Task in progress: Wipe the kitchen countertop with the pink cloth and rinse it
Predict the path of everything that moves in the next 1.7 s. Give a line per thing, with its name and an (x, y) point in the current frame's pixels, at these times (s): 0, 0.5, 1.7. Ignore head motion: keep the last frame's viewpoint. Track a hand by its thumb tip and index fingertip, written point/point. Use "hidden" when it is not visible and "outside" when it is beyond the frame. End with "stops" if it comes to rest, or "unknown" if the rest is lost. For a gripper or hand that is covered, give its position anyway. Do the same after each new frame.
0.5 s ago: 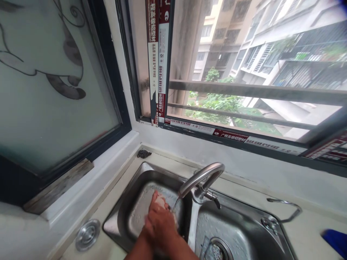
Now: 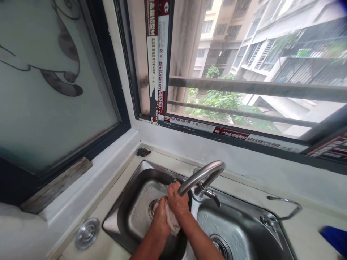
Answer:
pink cloth: (166, 209) (171, 214) (172, 213)

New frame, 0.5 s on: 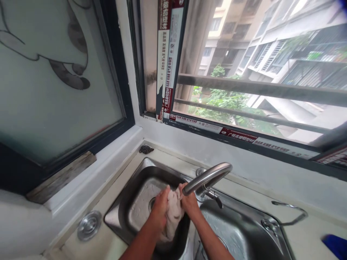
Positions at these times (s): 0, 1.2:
left hand: (170, 186)/(172, 195) (178, 191)/(182, 189)
right hand: (181, 184)/(177, 188) (178, 198)/(175, 192)

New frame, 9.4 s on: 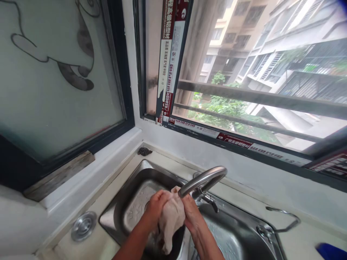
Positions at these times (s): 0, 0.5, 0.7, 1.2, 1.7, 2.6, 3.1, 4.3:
pink cloth: (172, 218) (173, 195) (165, 202) (155, 202) (162, 207) (174, 211) (191, 219) (177, 200)
left hand: (172, 196)/(172, 197) (168, 182)/(171, 184) (162, 184)/(163, 188) (154, 194)/(147, 192) unknown
right hand: (179, 190)/(175, 193) (174, 200)/(170, 192) (170, 200)/(161, 198) (154, 178)/(159, 185) (179, 208)/(178, 207) (182, 199)/(180, 193) (193, 201)/(195, 197) (172, 203)/(174, 190)

